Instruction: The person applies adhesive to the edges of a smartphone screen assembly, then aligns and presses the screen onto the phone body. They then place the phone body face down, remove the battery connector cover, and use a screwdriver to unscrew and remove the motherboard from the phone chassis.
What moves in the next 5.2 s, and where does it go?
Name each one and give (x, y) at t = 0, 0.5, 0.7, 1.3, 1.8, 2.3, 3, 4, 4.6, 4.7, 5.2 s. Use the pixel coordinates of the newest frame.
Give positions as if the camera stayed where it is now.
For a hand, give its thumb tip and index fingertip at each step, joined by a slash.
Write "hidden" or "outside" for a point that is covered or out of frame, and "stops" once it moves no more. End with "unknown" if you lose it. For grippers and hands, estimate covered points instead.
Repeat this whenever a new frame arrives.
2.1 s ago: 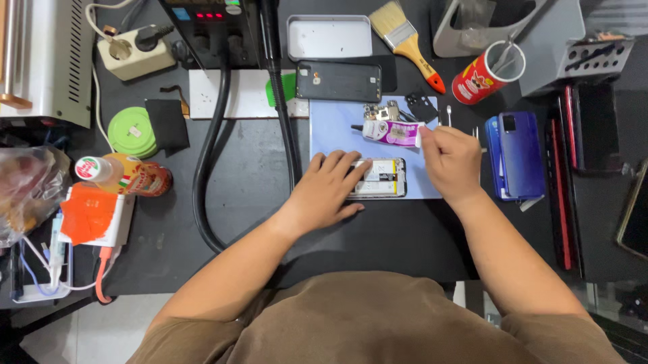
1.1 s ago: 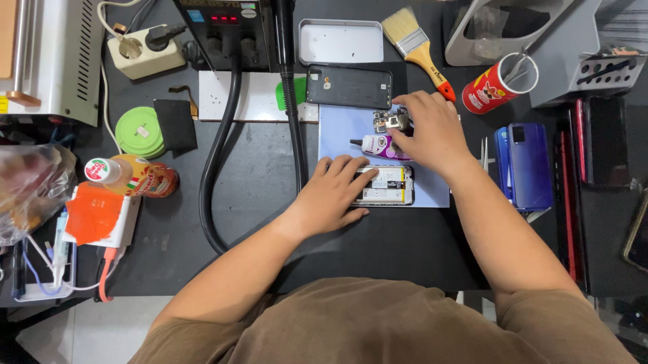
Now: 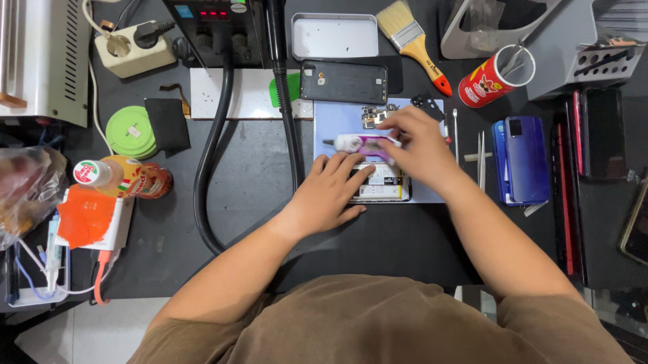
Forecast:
purple and white glue tube: (364, 145) (347, 134) stops
small dark circuit board: hidden (402, 134) (400, 134) (406, 142) (417, 147) (412, 142) (397, 169) (397, 175) stops
left hand: (361, 210)/(371, 167) (362, 209)/(368, 165) (364, 206)/(368, 164) (365, 204)/(386, 172) (371, 200)/(387, 173) (369, 202)/(385, 175) (368, 206)/(380, 180) stops
right hand: (379, 143)/(379, 128) (404, 148)/(410, 136) (399, 147)/(402, 133) (409, 152)/(403, 133) (423, 148)/(437, 144) (414, 146)/(407, 129) (400, 173)/(398, 160) (400, 184)/(396, 169) stops

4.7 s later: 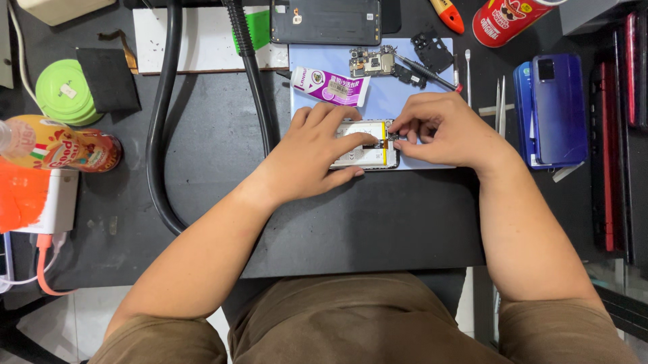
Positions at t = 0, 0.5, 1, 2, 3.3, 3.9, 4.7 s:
black plastic speaker module: (410, 76) (410, 76) (410, 76) (429, 85) (384, 121) (385, 116) (408, 146)
opened phone body with exposed battery: (346, 146) (348, 144) (349, 144) (348, 143) (342, 133) stops
left hand: (357, 174)/(371, 140) (358, 175)/(372, 139) (360, 174)/(374, 141) (358, 173)/(373, 139) (369, 153)/(369, 137) (366, 148)/(364, 137) (366, 138)/(364, 134)
right hand: (399, 147)/(391, 131) (399, 147)/(394, 131) (417, 100)/(425, 93) (430, 92)/(438, 65) (391, 128)/(384, 113) (390, 127)/(389, 91) (376, 142)/(376, 131)

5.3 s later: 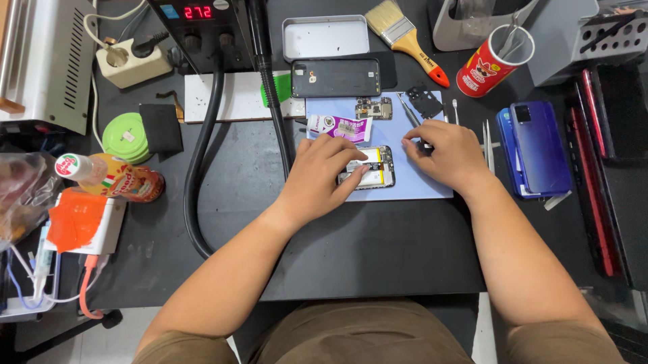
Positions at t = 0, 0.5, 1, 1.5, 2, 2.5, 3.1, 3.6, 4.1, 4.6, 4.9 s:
black plastic speaker module: (424, 148) (431, 136) (392, 162) (385, 165) (384, 165) (384, 165) (384, 164) (382, 162) (383, 162) (379, 166) (379, 166)
left hand: (364, 171)/(362, 160) (364, 195)/(372, 169) (356, 188)/(362, 169) (357, 188)/(362, 169) (358, 189)/(361, 168) (358, 188)/(361, 167) (363, 194)/(379, 165) (362, 190)/(377, 163) (362, 189)/(377, 164) (360, 191)/(378, 165) (366, 191)/(377, 165)
right hand: (404, 145)/(409, 140) (431, 144)/(428, 144) (395, 162)/(393, 145) (386, 167)/(382, 149) (385, 172)/(379, 149) (386, 179)/(377, 149) (387, 181)/(381, 154) (385, 180)/(383, 151) (383, 181)/(381, 151) (409, 141)/(413, 128) (407, 134)/(414, 119)

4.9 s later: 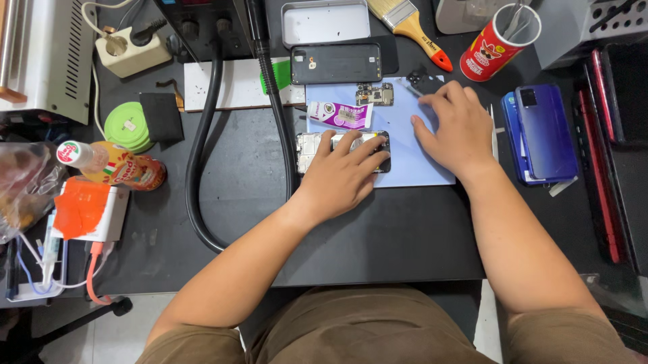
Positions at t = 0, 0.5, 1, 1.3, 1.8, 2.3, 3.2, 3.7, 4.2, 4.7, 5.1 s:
precision screwdriver with red cap: (416, 94) (422, 105) (437, 99) (443, 92) (430, 99) (428, 105) (420, 117) (414, 126) (420, 125) stops
left hand: (372, 180)/(383, 153) (373, 182)/(383, 155) (370, 179)/(383, 158) (370, 182)/(381, 157) (368, 182)/(380, 159) (373, 164)/(368, 145) (371, 157)/(362, 143) (367, 156)/(362, 150) (364, 150)/(358, 148) (365, 153)/(358, 149) (366, 156)/(360, 152)
right hand: (414, 121)/(422, 105) (417, 112)/(423, 103) (426, 102)/(456, 79) (437, 94)/(479, 72) (424, 100)/(461, 75) (427, 105)/(459, 81) (417, 115)/(451, 96) (405, 128)/(445, 107) (413, 124)/(453, 105) (415, 124)/(454, 109) (412, 125)/(451, 110)

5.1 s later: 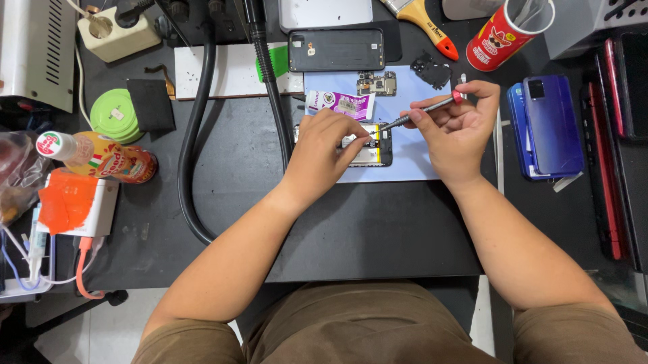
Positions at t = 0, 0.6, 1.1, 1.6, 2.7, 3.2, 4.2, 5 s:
precision screwdriver with red cap: (423, 111) (423, 108) (426, 109) (444, 104) (417, 118) (410, 123) (410, 122) (415, 118)
left hand: (366, 142)/(361, 138) (367, 140)/(361, 137) (381, 153)/(364, 113) (384, 194)/(388, 158) (384, 195)/(385, 157) (383, 194)/(385, 157) (383, 191)/(386, 157) (377, 187)/(386, 159)
right hand: (416, 110)/(456, 94) (410, 122)/(454, 87) (414, 118)/(461, 92) (435, 112)/(482, 88) (409, 132)/(442, 104) (403, 130)/(429, 109) (410, 131)/(432, 113) (409, 129)/(439, 103)

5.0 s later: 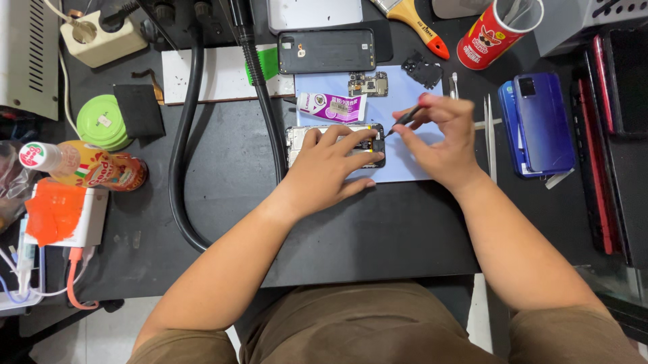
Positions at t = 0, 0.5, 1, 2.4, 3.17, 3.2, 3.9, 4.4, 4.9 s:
precision screwdriver with red cap: (406, 117) (412, 118) (409, 122) (417, 126) (412, 135) (412, 135) (406, 130) (396, 133) (394, 134)
left hand: (369, 188)/(377, 159) (366, 161)/(360, 143) (363, 156)/(358, 149) (361, 153)/(357, 148) (368, 167)/(361, 140) (369, 171)/(361, 137) (367, 185)/(367, 147) stops
right hand: (400, 128)/(430, 102) (398, 130)/(441, 100) (394, 135)/(439, 104) (400, 136)/(452, 110) (393, 148)/(440, 124) (393, 148)/(440, 123) (395, 139)/(427, 116) (399, 145)/(416, 126) (390, 142)/(411, 121)

